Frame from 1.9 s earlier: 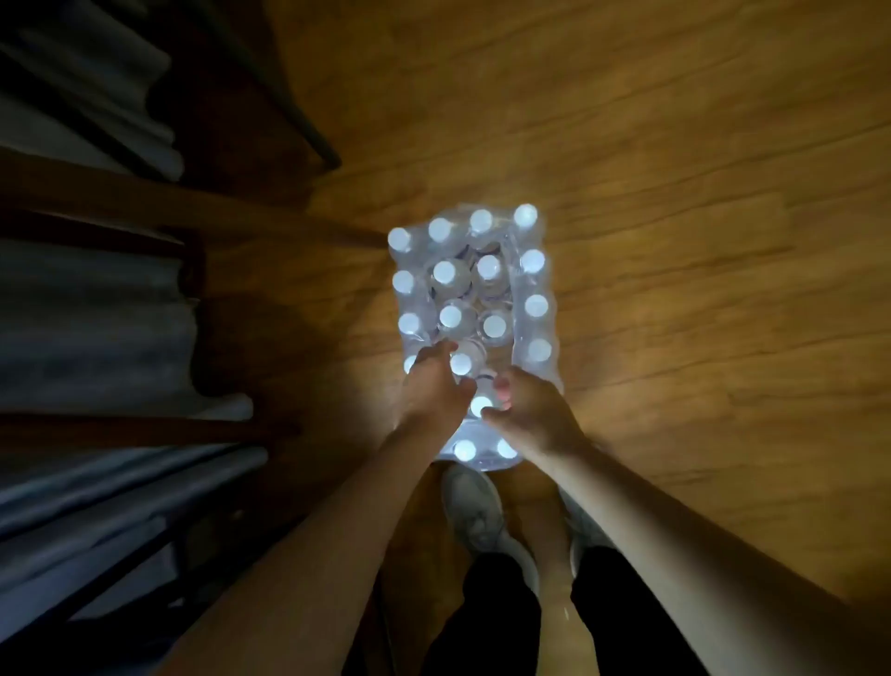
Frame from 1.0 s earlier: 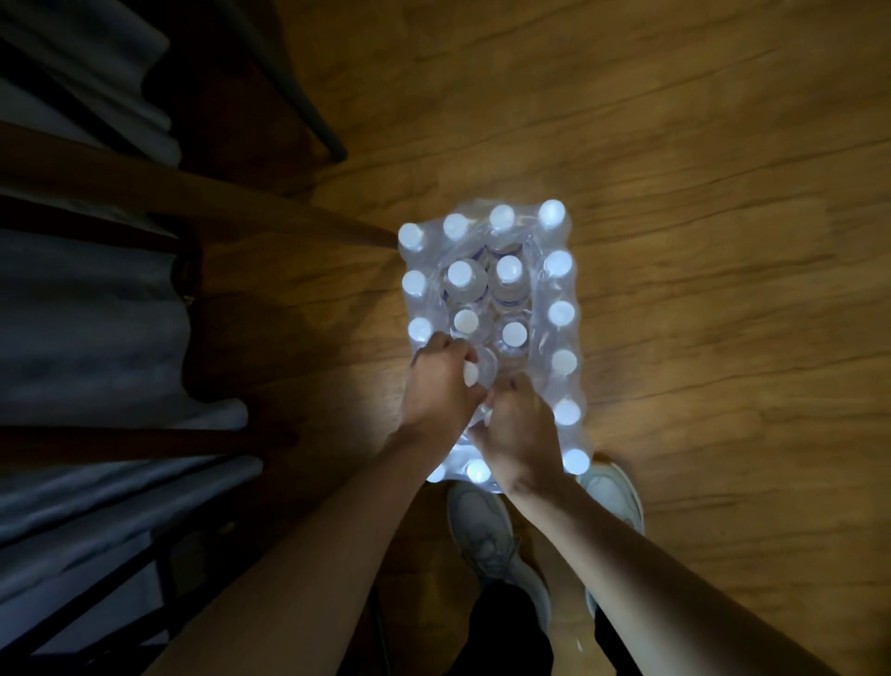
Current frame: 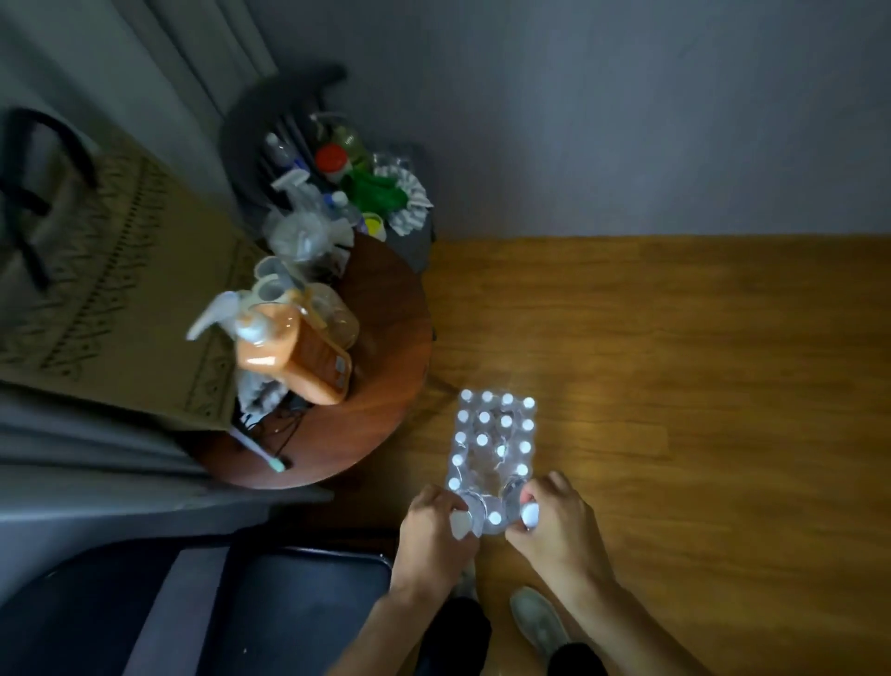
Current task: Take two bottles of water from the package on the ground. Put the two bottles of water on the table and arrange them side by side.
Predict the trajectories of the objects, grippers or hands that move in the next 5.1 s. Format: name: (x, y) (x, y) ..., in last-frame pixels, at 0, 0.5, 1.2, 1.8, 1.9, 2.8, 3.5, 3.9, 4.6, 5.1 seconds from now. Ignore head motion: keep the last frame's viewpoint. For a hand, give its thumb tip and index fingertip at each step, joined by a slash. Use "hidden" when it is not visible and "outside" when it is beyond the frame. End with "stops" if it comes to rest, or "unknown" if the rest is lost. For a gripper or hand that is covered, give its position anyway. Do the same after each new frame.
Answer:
clear water bottle with blue label: (469, 517) outside hidden hidden hidden hidden hidden hidden hidden hidden
clear water bottle with blue label: (522, 505) outside hidden hidden hidden hidden hidden hidden hidden hidden
left hand: (469, 533)/(465, 506) outside unknown
right hand: (511, 528)/(522, 509) outside unknown

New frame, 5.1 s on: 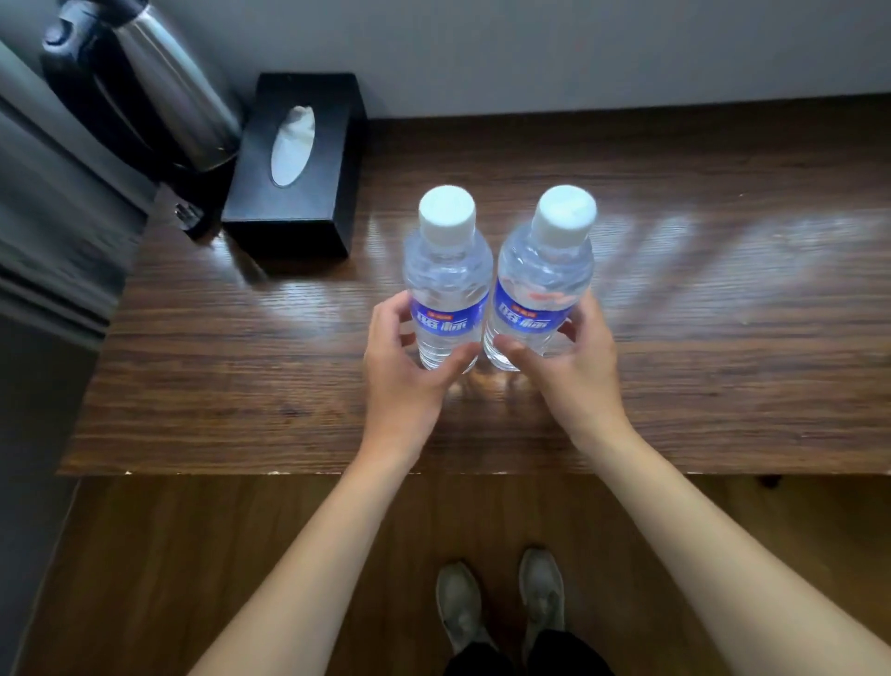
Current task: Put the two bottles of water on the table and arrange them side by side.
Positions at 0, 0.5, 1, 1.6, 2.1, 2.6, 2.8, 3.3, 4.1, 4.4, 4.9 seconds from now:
clear water bottle with blue label: (448, 286) (445, 286) (425, 239) (392, 139) (381, 101) (375, 69) (372, 60) (374, 40) (375, 21) (373, 21) (371, 9)
clear water bottle with blue label: (539, 283) (536, 280) (509, 239) (466, 147) (449, 106) (439, 74) (437, 64) (435, 44) (435, 29) stops
left hand: (483, 340)/(430, 300) (473, 359)/(426, 308) (460, 318)/(412, 274) (429, 226)/(390, 174) (414, 187)/(376, 146) (405, 160)/(372, 121) (400, 151)/(371, 112) (404, 126)/(367, 90) (403, 111)/(359, 66) (399, 112)/(361, 66) (405, 106)/(354, 59)
right hand: (496, 343)/(534, 294) (487, 351)/(533, 297) (471, 313)/(515, 269) (436, 227)/(478, 183) (426, 190)/(458, 142) (420, 159)/(453, 118) (418, 148)/(450, 107) (417, 125)/(447, 89) (418, 107)/(449, 75) (419, 106)/(449, 74) (416, 105)/(449, 85)

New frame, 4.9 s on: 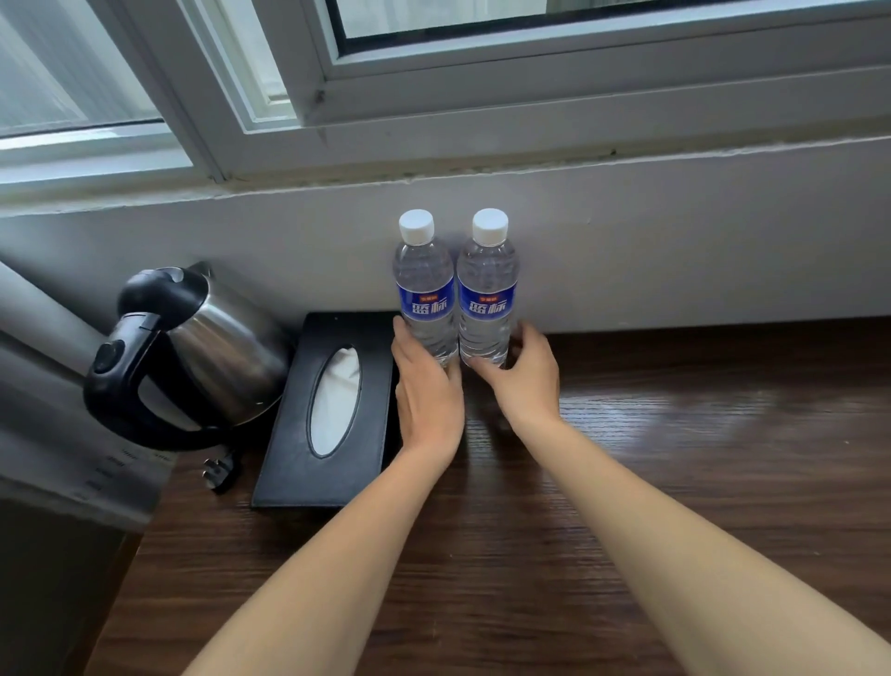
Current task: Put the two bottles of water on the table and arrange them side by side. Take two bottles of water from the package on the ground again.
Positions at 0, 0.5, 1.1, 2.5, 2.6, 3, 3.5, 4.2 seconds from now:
left hand: (454, 354)/(403, 313) (494, 507)/(453, 445) unknown
right hand: (467, 354)/(499, 328) (553, 501)/(569, 470) unknown

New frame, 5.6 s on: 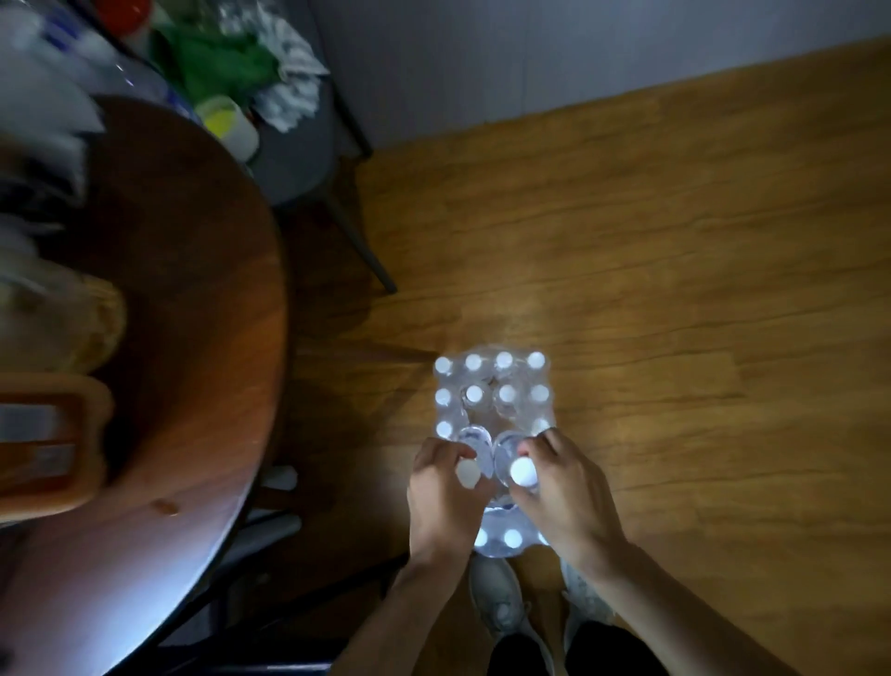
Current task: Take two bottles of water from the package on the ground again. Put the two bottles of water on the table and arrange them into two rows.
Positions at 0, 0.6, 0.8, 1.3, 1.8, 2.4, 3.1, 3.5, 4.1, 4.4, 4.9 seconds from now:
clear water bottle with blue label: (472, 457) outside hidden hidden hidden hidden hidden hidden hidden hidden hidden
clear water bottle with blue label: (515, 460) outside hidden hidden hidden hidden hidden hidden hidden hidden hidden
left hand: (483, 482)/(474, 457) outside unknown
right hand: (513, 492)/(520, 463) outside unknown

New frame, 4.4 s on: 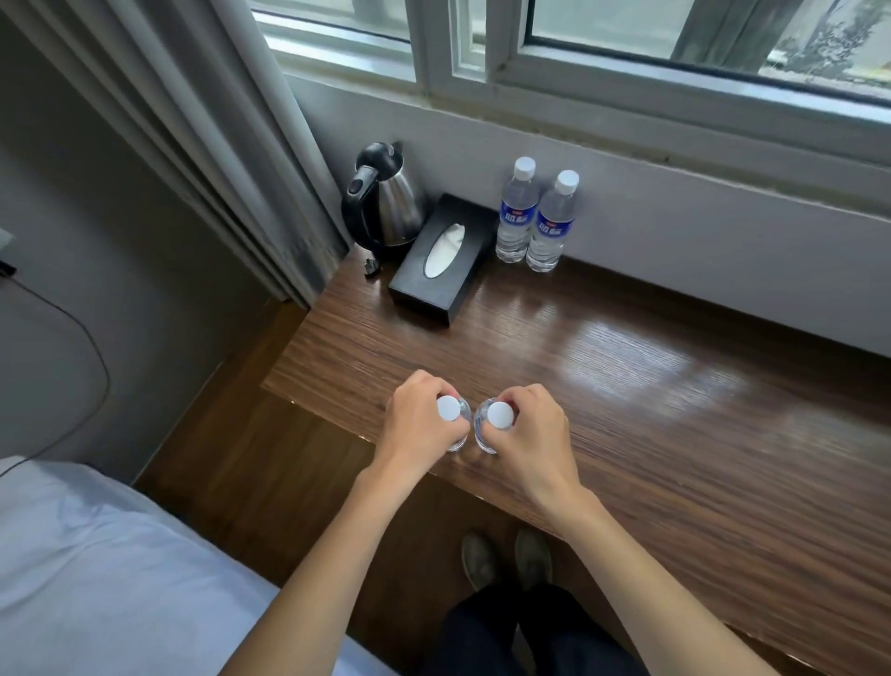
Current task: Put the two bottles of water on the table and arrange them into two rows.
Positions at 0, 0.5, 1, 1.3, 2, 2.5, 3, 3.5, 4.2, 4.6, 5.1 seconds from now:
clear water bottle with blue label: (454, 420) (445, 413) (444, 418) (447, 414) (458, 399) (461, 389) (469, 366) (486, 324) (500, 274) (505, 249) (510, 231)
clear water bottle with blue label: (493, 424) (496, 416) (499, 421) (501, 420) (505, 420) (508, 417) (519, 382) (531, 338) (543, 287) (547, 262) (550, 244)
left hand: (461, 422)/(455, 403) (465, 424)/(441, 368) (456, 454)/(437, 406) (451, 444)/(444, 409) (464, 430)/(448, 398) (466, 431)/(448, 395) (472, 409)/(461, 380) (488, 371)/(483, 338) (499, 320)/(489, 286) (503, 295)/(495, 263) (506, 278)/(492, 242)
right hand: (484, 424)/(494, 416) (483, 428)/(497, 393) (478, 449)/(512, 407) (477, 437)/(512, 405) (472, 433)/(504, 417) (470, 442)/(508, 429) (486, 416)/(519, 396) (500, 376)/(531, 355) (512, 325)/(543, 302) (516, 302)/(547, 277) (519, 286)/(550, 263)

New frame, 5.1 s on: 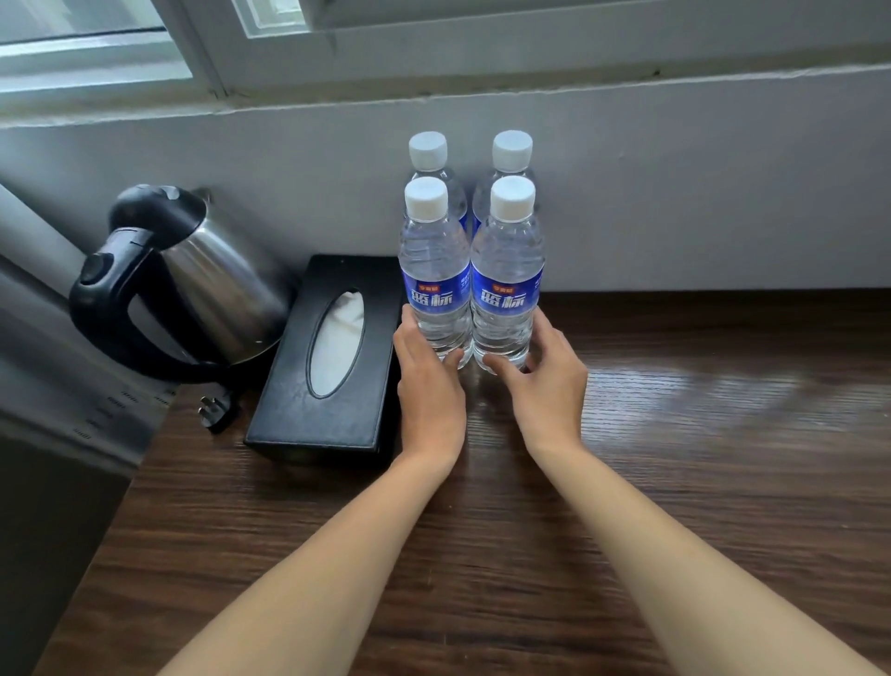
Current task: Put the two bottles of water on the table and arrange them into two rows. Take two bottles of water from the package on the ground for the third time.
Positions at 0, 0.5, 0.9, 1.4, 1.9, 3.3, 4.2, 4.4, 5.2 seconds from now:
left hand: (457, 350)/(414, 299) (461, 368)/(420, 347) (450, 359)/(432, 332) (445, 355)/(421, 327) (451, 411)/(428, 379) unknown
right hand: (484, 355)/(520, 301) (487, 362)/(529, 329) (489, 362)/(513, 328) (483, 358)/(509, 320) (513, 405)/(537, 374) unknown

